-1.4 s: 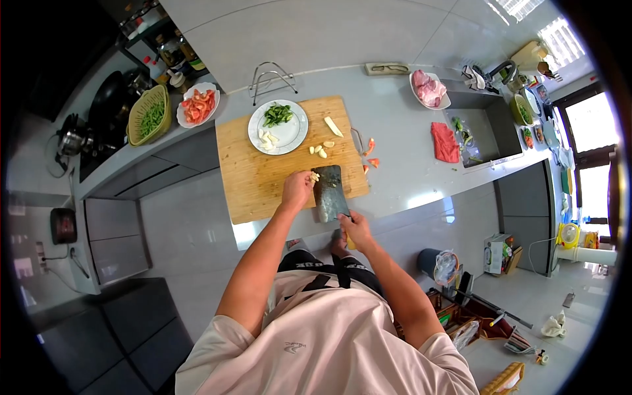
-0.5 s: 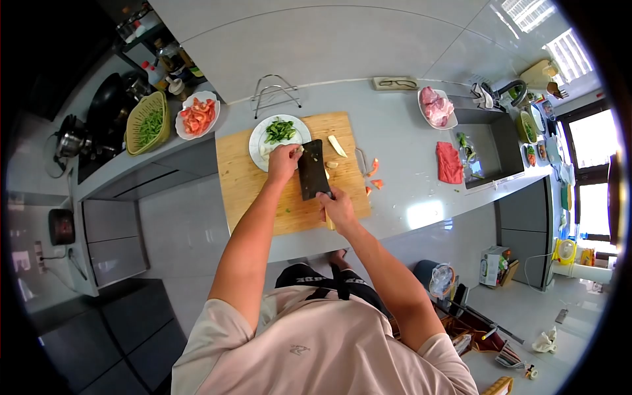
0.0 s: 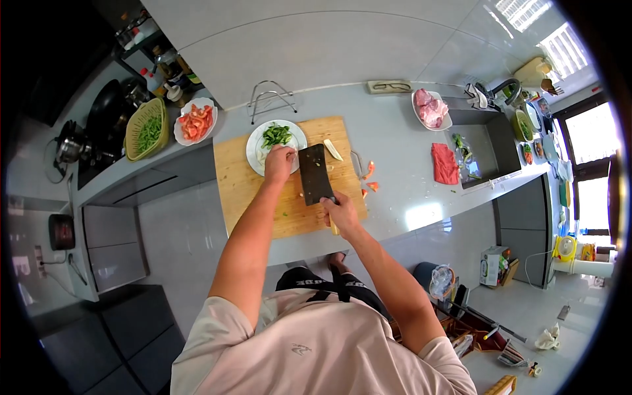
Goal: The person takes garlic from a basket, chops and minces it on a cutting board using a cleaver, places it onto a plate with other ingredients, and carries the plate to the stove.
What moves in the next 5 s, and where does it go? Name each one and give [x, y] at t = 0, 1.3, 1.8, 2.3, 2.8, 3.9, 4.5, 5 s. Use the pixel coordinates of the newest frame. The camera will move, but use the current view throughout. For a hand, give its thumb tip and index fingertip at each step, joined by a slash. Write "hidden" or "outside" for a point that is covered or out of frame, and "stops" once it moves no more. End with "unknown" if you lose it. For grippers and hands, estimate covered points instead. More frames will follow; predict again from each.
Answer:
cleaver: [316, 176] [335, 211] [326, 213] [325, 212] [323, 211] [322, 211] [323, 208] [327, 213]
left hand: [292, 154]/[293, 151] [306, 202]/[304, 197] [304, 206]/[305, 199] [303, 207]/[305, 200] [302, 206]/[304, 201] [302, 206]/[303, 201] [302, 205]/[303, 201] [303, 201]/[301, 194]
right hand: [322, 199]/[323, 202] [346, 238]/[350, 236] [348, 237]/[349, 231] [347, 233]/[349, 227] [347, 233]/[347, 225] [343, 232]/[345, 224] [344, 229]/[346, 224] [358, 228]/[344, 221]

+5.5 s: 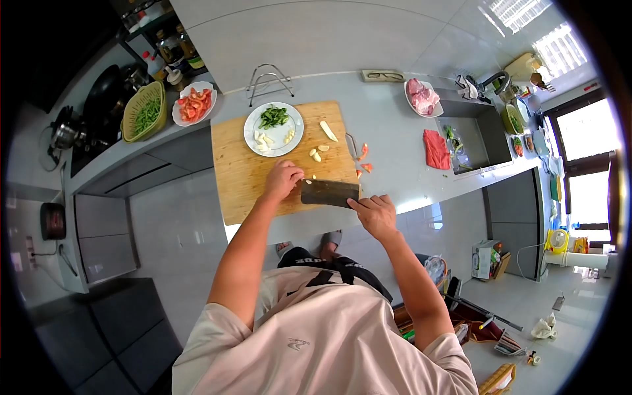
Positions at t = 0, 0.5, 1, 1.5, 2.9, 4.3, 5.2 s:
cleaver: [332, 194] [329, 193] [339, 195] [316, 197] [323, 160] [324, 193] [318, 186]
garlic clove: [307, 181] [303, 180] [300, 179] [300, 178] [289, 135] stops
garlic clove: [313, 152] [313, 152] [313, 152] [313, 152] hidden [300, 182] [300, 181]
left hand: [303, 174]/[302, 174] [304, 176]/[300, 175] [294, 185]/[298, 175] [297, 183]/[298, 177] [288, 139]/[291, 135] [298, 188]/[299, 182] [297, 188]/[298, 182]
right hand: [362, 210]/[350, 202] [359, 210]/[348, 201] [348, 215]/[349, 220] [324, 217]/[327, 224] [330, 185]/[332, 188] [346, 213]/[347, 210] [346, 202]/[344, 198]

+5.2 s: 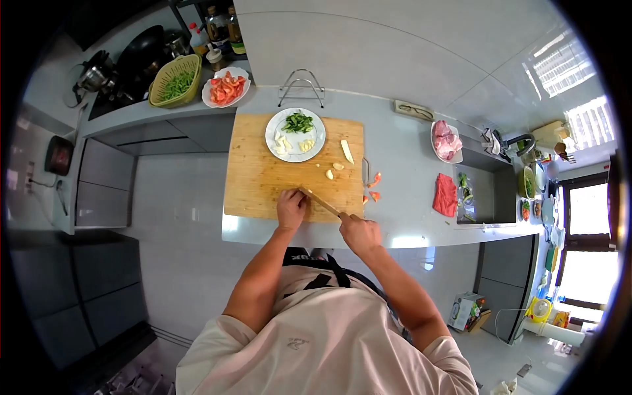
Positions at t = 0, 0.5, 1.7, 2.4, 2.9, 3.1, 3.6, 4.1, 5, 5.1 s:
cleaver: [323, 202] [321, 205] [321, 198] [329, 195] [326, 199] [327, 199] [328, 203] [342, 204] [321, 205] [320, 206]
left hand: [303, 198]/[305, 193] [303, 198]/[304, 192] [303, 197]/[304, 193] [303, 194]/[304, 191] [302, 192]/[304, 189] [293, 186]/[294, 182] [318, 196]/[315, 190] [303, 185]/[303, 179] [299, 194]/[300, 184] [297, 195]/[299, 185]
right hand: [346, 225]/[345, 220] [341, 228]/[341, 222] [342, 219]/[343, 213] [345, 216]/[347, 211] [343, 219]/[347, 215] [347, 219]/[347, 210] [355, 217]/[344, 211] [362, 224]/[362, 218] [325, 225]/[327, 231] [326, 225]/[328, 231]

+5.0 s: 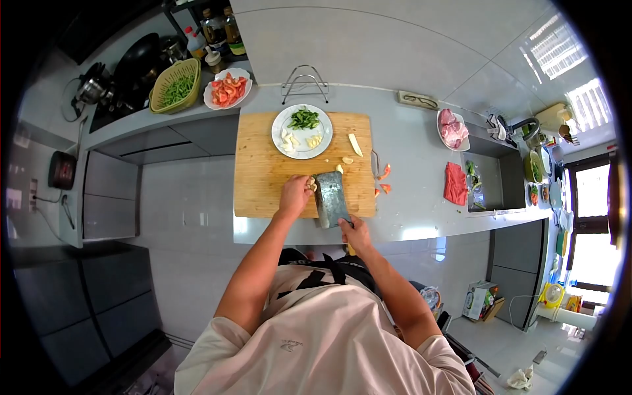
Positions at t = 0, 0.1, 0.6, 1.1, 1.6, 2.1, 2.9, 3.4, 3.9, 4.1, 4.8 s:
cleaver: [333, 200] [332, 202] [326, 200] [334, 171] [340, 154] [338, 158] [332, 200] [329, 198] [348, 175] [361, 177] [352, 190]
garlic clove: [312, 184] [311, 184] [307, 182] [319, 152] [322, 134] [319, 137] [315, 142] stops
garlic clove: [339, 169] [339, 169] [339, 169] [339, 169] [339, 169] [339, 169] [339, 169] [339, 169] [339, 169] [339, 169] [328, 182]
left hand: [310, 191]/[311, 180] [308, 192]/[309, 181] [310, 189]/[307, 179] [318, 156]/[317, 148] [325, 137]/[324, 131] [319, 143]/[318, 141] [305, 184]/[302, 184] [311, 176]/[306, 177] [316, 143]/[316, 144] [333, 162]/[332, 157] [329, 184]/[329, 181]
right hand: [338, 220]/[341, 227] [339, 221]/[341, 227] [334, 219]/[337, 226] [342, 192]/[345, 199] [347, 174]/[346, 180] [345, 180]/[346, 185] [343, 221]/[348, 226] [339, 219]/[343, 224] [356, 196]/[360, 202] [369, 200]/[371, 203] [369, 213]/[372, 210]

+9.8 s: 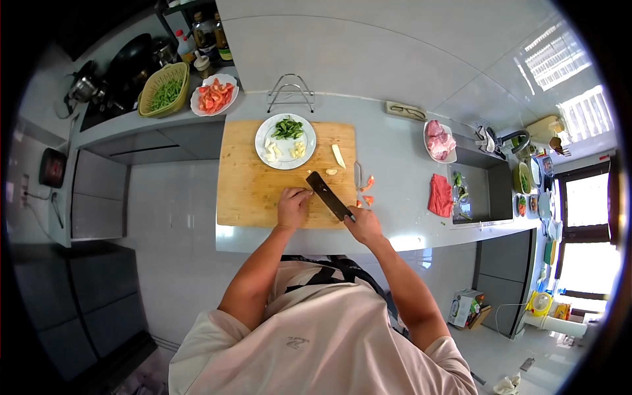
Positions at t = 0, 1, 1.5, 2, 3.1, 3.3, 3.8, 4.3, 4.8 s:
cleaver: [330, 197] [328, 199] [326, 198] [330, 201] [347, 197] [348, 205] [340, 212] [329, 205] [318, 206]
left hand: [305, 197]/[310, 191] [304, 196]/[305, 192] [293, 182]/[293, 178] [321, 192]/[322, 187] [303, 183]/[308, 173] [301, 186]/[308, 172] [300, 187]/[311, 178] stops
right hand: [346, 218]/[348, 215] [349, 219]/[352, 216] [356, 218]/[350, 206] [359, 214]/[348, 207] [362, 221]/[365, 211] [356, 227]/[358, 231] [342, 233]/[343, 236] [331, 227]/[333, 232] [320, 228]/[322, 232]

